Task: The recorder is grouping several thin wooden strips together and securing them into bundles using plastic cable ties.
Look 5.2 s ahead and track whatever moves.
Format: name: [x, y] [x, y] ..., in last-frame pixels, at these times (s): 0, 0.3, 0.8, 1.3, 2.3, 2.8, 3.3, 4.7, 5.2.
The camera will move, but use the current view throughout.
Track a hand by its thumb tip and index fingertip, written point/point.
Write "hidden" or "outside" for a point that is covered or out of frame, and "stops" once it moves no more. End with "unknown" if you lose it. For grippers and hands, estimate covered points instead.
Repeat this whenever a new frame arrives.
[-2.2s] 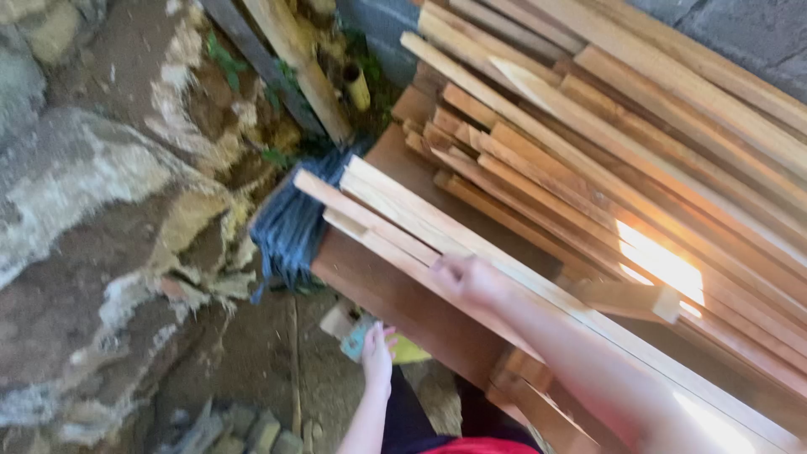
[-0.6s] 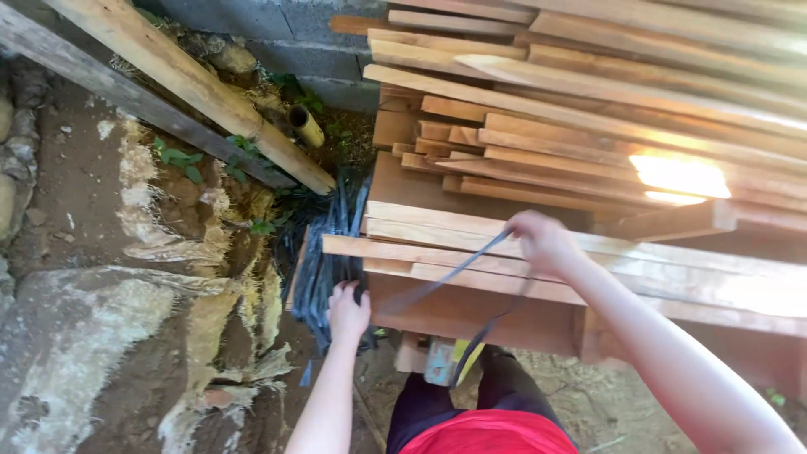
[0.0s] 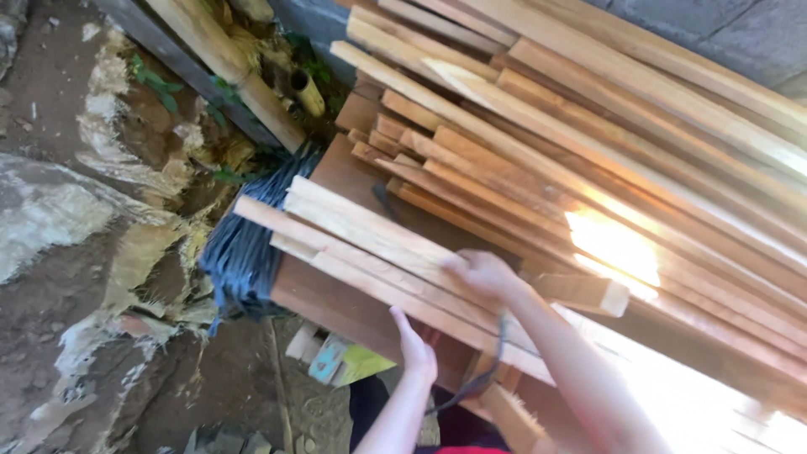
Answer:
bundle of pale wooden strips: [618, 391] [617, 385] [588, 373] [592, 382] [625, 391] stops
dark plastic tie strip: [502, 330] [489, 310] [482, 304] [483, 309] [470, 327] [469, 333] [463, 326] [470, 281] [477, 270]
left hand: [392, 315]/[406, 310] [391, 315]/[410, 298] [385, 323]/[405, 301] [388, 331]/[408, 316] [438, 361]/[431, 354] [445, 386]/[444, 379] [426, 384]/[422, 374] [498, 253]/[491, 254] [486, 275]/[476, 276]
right hand: [444, 263]/[453, 262] [442, 249]/[452, 262] [439, 245]/[447, 264] [446, 252]/[458, 268] [495, 286]/[490, 281] [499, 284]/[496, 280] [499, 270]/[493, 269] [479, 275]/[476, 271] [482, 254]/[478, 264]

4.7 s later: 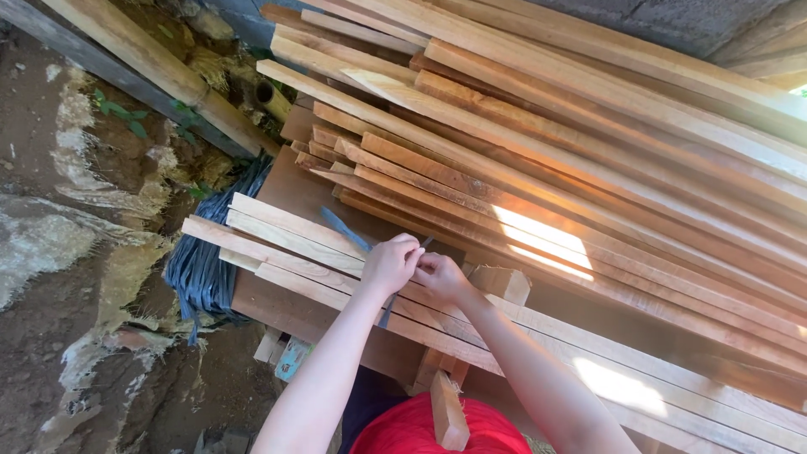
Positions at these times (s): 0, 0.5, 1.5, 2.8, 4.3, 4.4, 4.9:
dark plastic tie strip: [401, 277] [409, 266] [408, 270] [411, 273] [409, 274] [410, 276] [419, 276]
left hand: [421, 249]/[417, 251] [414, 271]/[407, 272] [406, 270]/[403, 266] [401, 281]/[401, 290] [406, 281]/[413, 296] [406, 264]/[406, 274] [416, 283]/[417, 299]
right hand: [414, 271]/[413, 267] [415, 251]/[415, 261] [421, 274]/[412, 267] [429, 235]/[423, 246] [431, 233]/[421, 242] [430, 237]/[422, 247] [422, 247]/[417, 257]

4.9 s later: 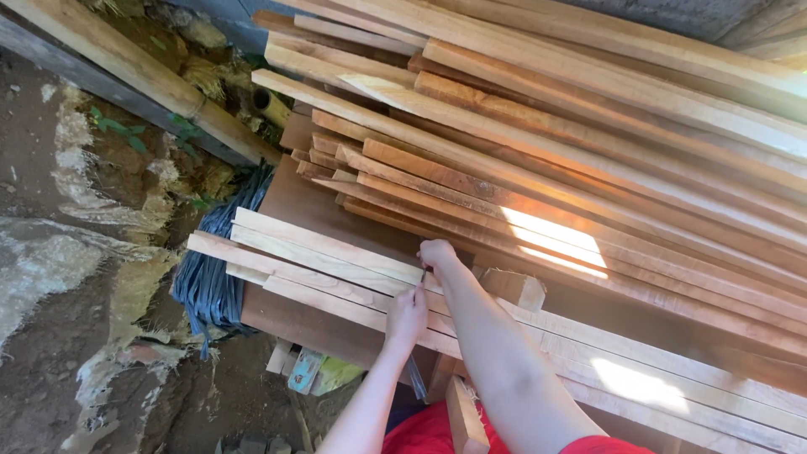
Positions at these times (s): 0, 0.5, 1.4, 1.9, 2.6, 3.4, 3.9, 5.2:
left hand: [420, 285]/[421, 301] [420, 292]/[424, 310] [425, 291]/[427, 309] [418, 258]/[422, 272] [419, 296]/[423, 317] [428, 283]/[429, 303] [404, 291]/[402, 294] [411, 263]/[408, 264]

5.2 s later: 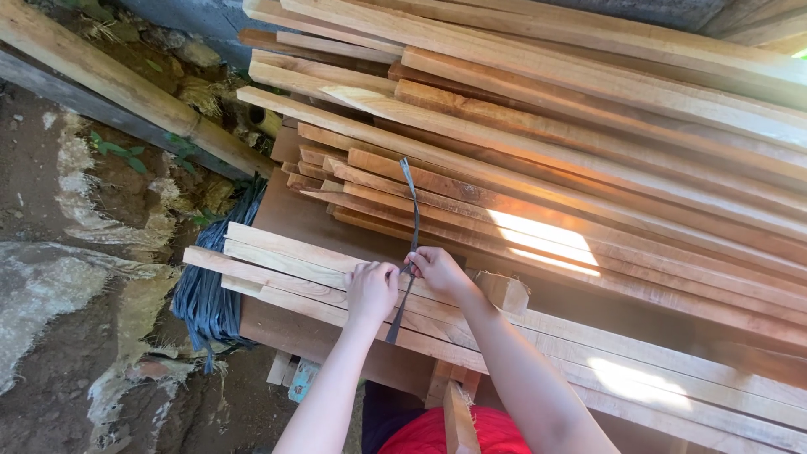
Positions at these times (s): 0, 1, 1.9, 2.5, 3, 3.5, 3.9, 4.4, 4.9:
bundle of pale wooden strips: [598, 375] [598, 375] [598, 375] [598, 375] [598, 375] [598, 375] [598, 375] [576, 368] [584, 373]
left hand: [396, 271]/[394, 272] [405, 265]/[401, 267] [384, 259]/[380, 260] [409, 264]/[400, 261] [412, 269]/[408, 269] [410, 272]/[408, 272] [381, 284]/[344, 267] [359, 309]/[376, 304] [363, 314]/[341, 338]
right hand: [410, 256]/[407, 266] [411, 265]/[410, 265] [416, 293]/[427, 296] [414, 253]/[410, 263] [415, 238]/[410, 252] [420, 236]/[415, 245] [404, 243]/[411, 251] [380, 286]/[409, 282] [402, 262]/[411, 255]

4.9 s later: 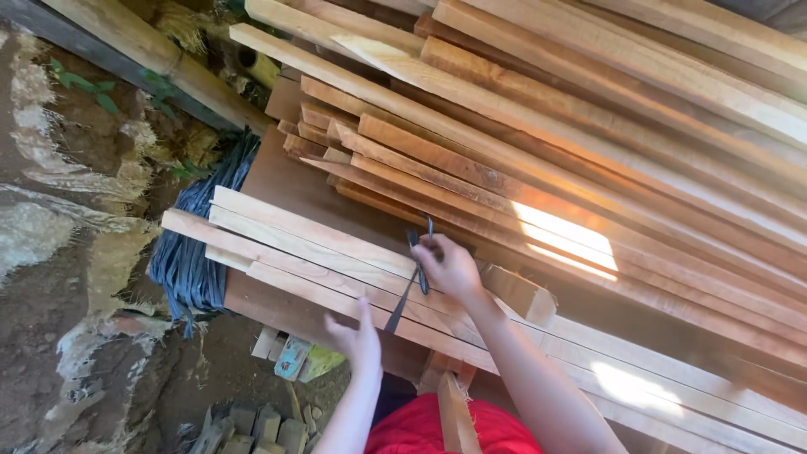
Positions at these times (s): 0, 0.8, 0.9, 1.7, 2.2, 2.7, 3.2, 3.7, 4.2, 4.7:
bundle of pale wooden strips: [595, 378] [595, 378] [595, 378] [597, 367] [591, 370] [601, 377] [601, 377] [605, 378] [607, 375] [585, 331]
dark plastic tie strip: [419, 265] [427, 255] [427, 256] [419, 259] [419, 259] [427, 254] [432, 251] [415, 276] stops
left hand: [367, 299]/[340, 321] [426, 258]/[423, 263] [425, 260]/[422, 264] [367, 294]/[375, 297] [364, 297]/[378, 292] [423, 263]/[418, 257] [428, 262]/[425, 265] [379, 296]/[367, 294] [389, 296]/[319, 304] [381, 318]/[352, 287]
right hand: [414, 250]/[422, 242] [426, 225]/[424, 236] [428, 224]/[426, 232] [398, 270]/[431, 280] [394, 269]/[419, 270] [438, 230]/[429, 238] [436, 223]/[429, 235] [402, 280]/[436, 288] [413, 279]/[446, 239] [401, 335]/[416, 269]

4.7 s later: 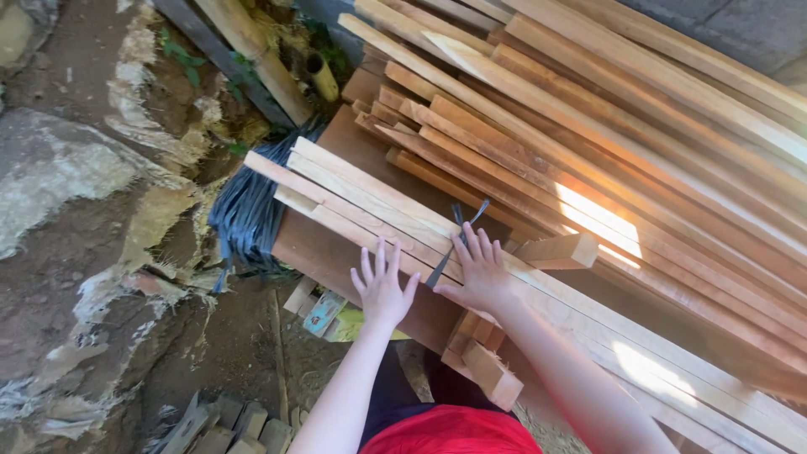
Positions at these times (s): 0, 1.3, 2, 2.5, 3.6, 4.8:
bundle of pale wooden strips: [605, 353] [605, 353] [605, 353] [605, 353] [605, 353] [546, 310]
dark plastic tie strip: hidden hidden [399, 246] [557, 323] [583, 328] [660, 372]
left hand: [418, 274]/[396, 242] [271, 237]/[275, 219] [296, 257]/[280, 234] [442, 305]/[446, 266] [548, 329]/[541, 282] [650, 358]/[644, 314]
right hand: [435, 290]/[457, 234] [293, 218]/[302, 219] [389, 248]/[394, 249] [559, 334]/[563, 324] [587, 344]/[580, 330] [623, 368]/[597, 372]

